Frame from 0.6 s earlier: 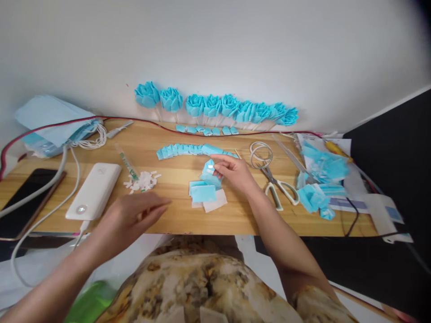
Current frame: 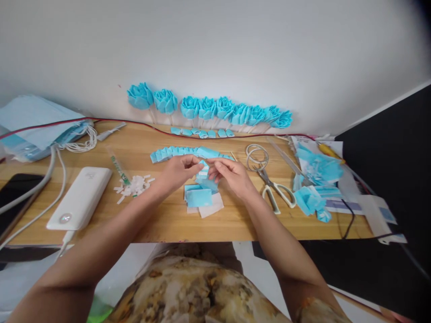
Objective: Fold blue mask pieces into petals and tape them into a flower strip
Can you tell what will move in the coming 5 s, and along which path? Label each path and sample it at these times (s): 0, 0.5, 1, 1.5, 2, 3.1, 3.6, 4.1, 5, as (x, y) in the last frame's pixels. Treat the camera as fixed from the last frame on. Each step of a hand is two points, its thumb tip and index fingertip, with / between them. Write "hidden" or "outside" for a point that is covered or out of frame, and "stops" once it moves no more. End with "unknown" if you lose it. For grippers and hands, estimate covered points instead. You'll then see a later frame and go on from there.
right hand: (212, 164)/(205, 164) (208, 168)/(208, 172) (208, 168)/(207, 174) (210, 165)/(208, 174) (208, 171)/(208, 175) (212, 165)/(212, 171) (208, 168)/(205, 172) (207, 171)/(204, 171) (209, 170)/(208, 174)

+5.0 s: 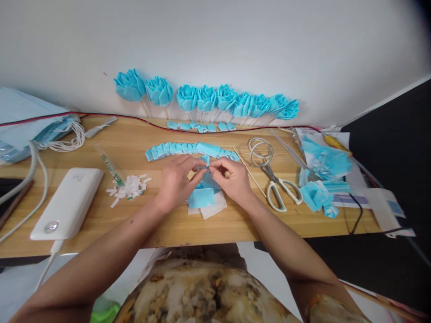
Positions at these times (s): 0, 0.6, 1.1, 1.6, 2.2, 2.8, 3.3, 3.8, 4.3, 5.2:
left hand: (204, 168)/(205, 167) (201, 168)/(205, 169) (202, 167)/(205, 169) (202, 166)/(202, 170) (204, 164)/(201, 166) (203, 168)/(198, 172) (199, 162)/(198, 163) (203, 168)/(205, 166) (200, 168)/(205, 171) (121, 174)/(120, 181)

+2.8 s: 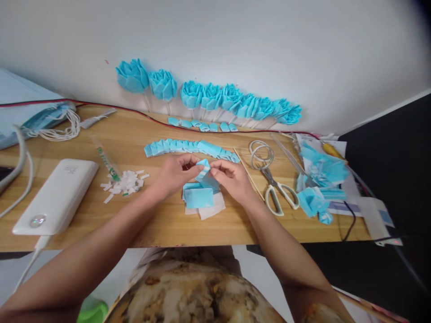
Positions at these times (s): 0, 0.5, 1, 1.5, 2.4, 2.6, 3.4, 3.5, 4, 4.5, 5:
folded blue mask petal: (204, 168) (205, 167) (209, 162) (210, 164) (208, 159) (209, 160) (205, 147) (204, 148) (205, 152) (209, 154) (209, 154)
left hand: (204, 166)/(198, 171) (201, 160)/(199, 161) (204, 167)/(206, 165) (202, 167)/(206, 170) (118, 168)/(116, 175) (118, 173)/(119, 171) (202, 152)/(193, 158) (200, 153)/(193, 159) (192, 151)/(192, 154) (202, 162)/(202, 164) (199, 164)/(203, 168)
right hand: (211, 170)/(208, 171) (213, 167)/(212, 173) (213, 168)/(212, 175) (214, 169)/(211, 175) (216, 163)/(215, 167) (216, 164)/(215, 167) (211, 153)/(209, 161) (208, 156)/(208, 164) (211, 160)/(210, 165) (209, 163)/(208, 168) (209, 165)/(209, 172)

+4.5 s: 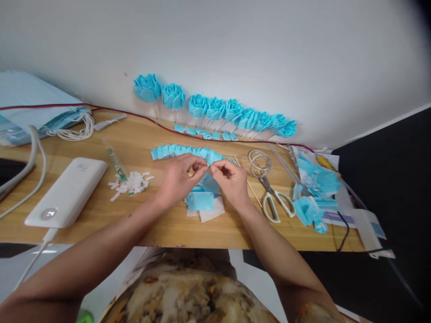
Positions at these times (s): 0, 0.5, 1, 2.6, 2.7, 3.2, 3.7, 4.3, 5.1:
folded blue mask petal: (212, 160) (212, 160) (211, 160) (206, 163) (205, 163) (199, 170) (148, 123) (139, 130) (157, 140)
left hand: (205, 166)/(205, 169) (202, 168)/(205, 172) (202, 169)/(204, 174) (121, 172)/(114, 184) (123, 175)/(120, 182) (182, 167)/(185, 169) (142, 118)/(147, 126) (131, 124)/(137, 133) (150, 135)/(153, 146)
right hand: (212, 168)/(211, 173) (212, 170)/(211, 176) (211, 170)/(210, 176) (208, 168)/(211, 174) (207, 169)/(210, 175) (204, 176)/(208, 183) (205, 156)/(197, 152) (158, 151)/(157, 154) (162, 144)/(161, 133)

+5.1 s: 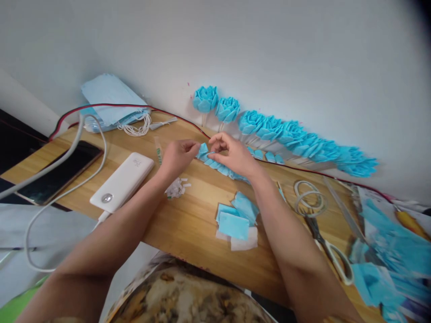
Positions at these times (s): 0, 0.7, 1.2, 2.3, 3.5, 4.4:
folded blue mask petal: (203, 151) (205, 152) (206, 153) (213, 150) (207, 147) (208, 161)
strip of taped blue petals: (226, 170) (226, 171) (227, 171) (232, 173) (229, 168) (242, 174)
left hand: (199, 145)/(197, 156) (202, 148)/(201, 157) (203, 149)/(203, 157) (207, 155)/(204, 159) (199, 150)/(196, 154) (203, 149)/(206, 147)
right hand: (208, 157)/(209, 146) (209, 156)/(207, 141) (211, 155)/(204, 139) (209, 153)/(204, 137) (224, 135)/(218, 125) (308, 155)/(291, 144)

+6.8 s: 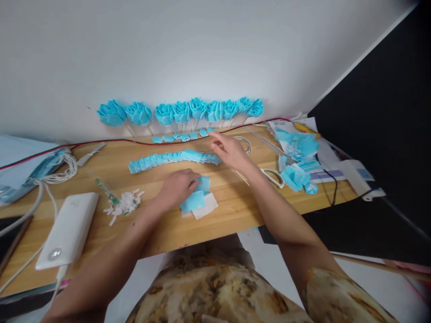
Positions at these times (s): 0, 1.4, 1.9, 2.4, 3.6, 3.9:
flat blue mask piece: (203, 183) (199, 175) (197, 170) (198, 170) (197, 159) (195, 161)
left hand: (197, 180)/(201, 179) (188, 173)/(194, 164) (183, 164)/(188, 156) (199, 181)/(206, 183) (193, 167)/(192, 168) (190, 164)/(188, 168)
right hand: (214, 145)/(207, 134) (204, 166)/(197, 165) (198, 172)/(190, 163) (200, 170)/(193, 158) (199, 165)/(196, 149) (198, 165)/(195, 149)

